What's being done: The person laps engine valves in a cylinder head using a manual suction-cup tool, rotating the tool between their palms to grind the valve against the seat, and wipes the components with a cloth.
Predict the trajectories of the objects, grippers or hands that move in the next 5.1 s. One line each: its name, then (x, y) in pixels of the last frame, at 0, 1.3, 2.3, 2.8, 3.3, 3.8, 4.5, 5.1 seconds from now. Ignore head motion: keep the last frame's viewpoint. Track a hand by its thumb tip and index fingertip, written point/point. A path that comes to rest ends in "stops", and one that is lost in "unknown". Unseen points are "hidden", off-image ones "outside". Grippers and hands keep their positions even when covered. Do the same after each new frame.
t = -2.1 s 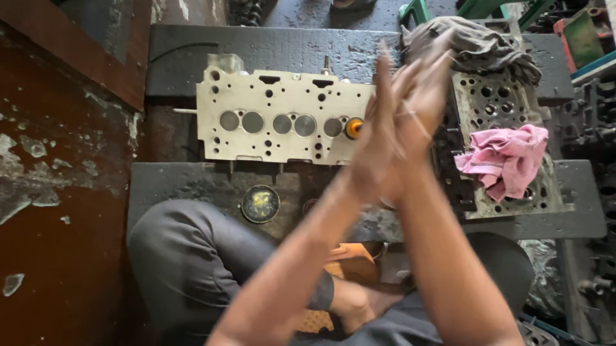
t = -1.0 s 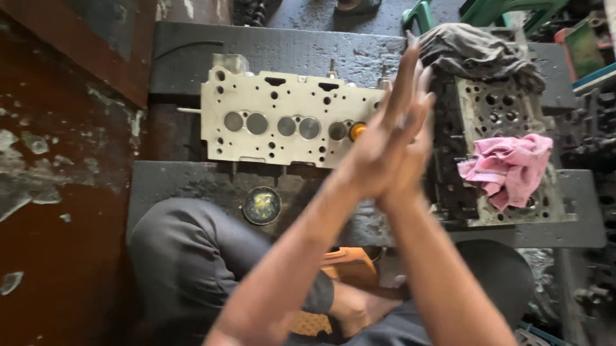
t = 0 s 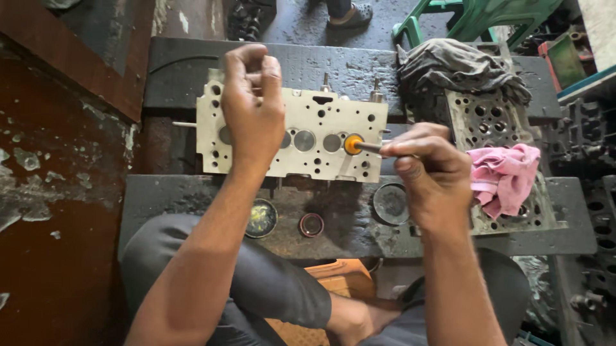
valve lapping stick with orange suction cup: (372, 148) (376, 148) (387, 144) (394, 142) (411, 142) (390, 144) stops
left hand: (275, 60)/(268, 51) (420, 170)/(398, 148) (414, 161)/(435, 145) (407, 154)/(407, 139) (406, 147)/(420, 138) (413, 144)/(400, 132) (419, 141)/(407, 131) (422, 150)/(408, 134)
right hand: (393, 156)/(399, 156) (283, 241)/(279, 221) (345, 226)/(339, 186) (379, 205)/(375, 146) (383, 203)/(384, 138) (369, 192)/(370, 145) (371, 193)/(380, 141) (491, 176)/(532, 135)

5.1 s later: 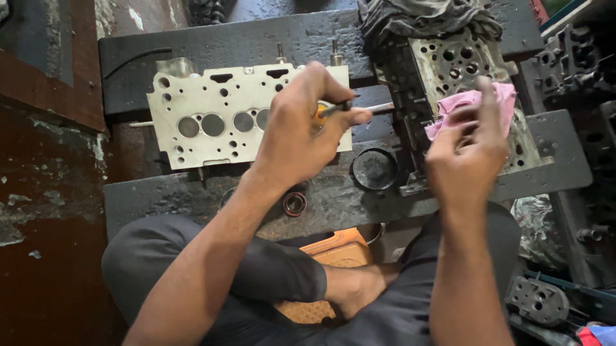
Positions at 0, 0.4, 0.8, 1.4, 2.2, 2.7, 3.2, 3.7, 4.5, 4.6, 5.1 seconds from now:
valve lapping stick with orange suction cup: (330, 111) (328, 115) (334, 122) (299, 130) (315, 124) (315, 124) (314, 124) (305, 120) (311, 115) (313, 115) (319, 115)
pink cloth: (472, 108) (476, 108) (472, 112) (453, 133) stops
left hand: (359, 114)/(343, 100) (363, 127)/(337, 93) (356, 123)/(345, 112) (357, 118)/(327, 32) (408, 161)/(333, 63) (360, 141)/(323, 75) (373, 164)/(318, 85) (361, 146)/(315, 79) (354, 141)/(315, 70) (320, 81)/(300, 14) (318, 48)/outside
right hand: (448, 129)/(481, 77) (464, 122)/(468, 115) (454, 123)/(474, 124) (370, 50)/(334, 14) (377, 54)/(379, 24) (384, 55)/(381, 18) (392, 36)/(379, 5) (366, 66)/(356, 34) (362, 45)/(357, 13) (340, 84)/(336, 49) (341, 107)/(337, 73)

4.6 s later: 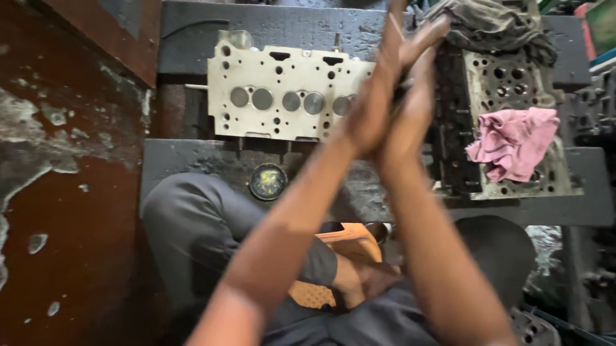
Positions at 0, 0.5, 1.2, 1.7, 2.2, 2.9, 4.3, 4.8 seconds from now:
valve lapping stick with orange suction cup: (380, 106) (385, 108) (392, 109) (374, 109) (381, 112) (391, 116) (383, 117) (390, 115)
left hand: (409, 73)/(398, 5) (409, 41)/outside (448, 120)/(425, 59) (446, 90)/(403, 26) (409, 47)/outside (448, 166)/(420, 102) (297, 46)/(284, 35) (303, 49)/(289, 35)
right hand: (413, 81)/(411, 48) (404, 105)/(404, 71) (465, 31)/outside (452, 56)/(449, 24) (415, 99)/(413, 64) (504, 20)/outside (383, 116)/(388, 111) (409, 120)/(411, 110)

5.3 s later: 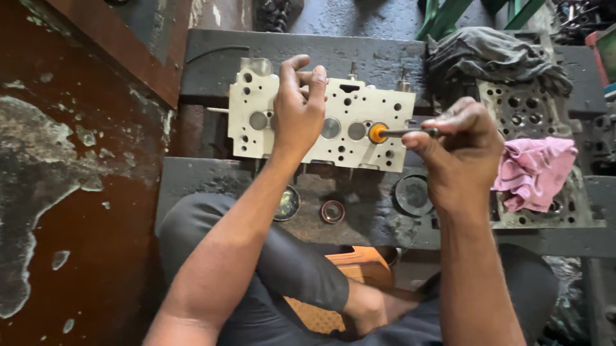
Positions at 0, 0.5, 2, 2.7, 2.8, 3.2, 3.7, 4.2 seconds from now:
left hand: (322, 69)/(307, 58) (323, 70)/(309, 58) (329, 73)/(315, 58) (333, 74)/(319, 62) (333, 76)/(320, 62) (333, 76)/(321, 63) (331, 73)/(319, 58) (328, 71)/(317, 60)
right hand: (411, 133)/(436, 128) (403, 131)/(409, 126) (416, 134)/(421, 130) (410, 128)/(433, 122) (414, 128)/(434, 126) (416, 123)/(416, 120) (405, 132)/(397, 128) (438, 104)/(440, 138)

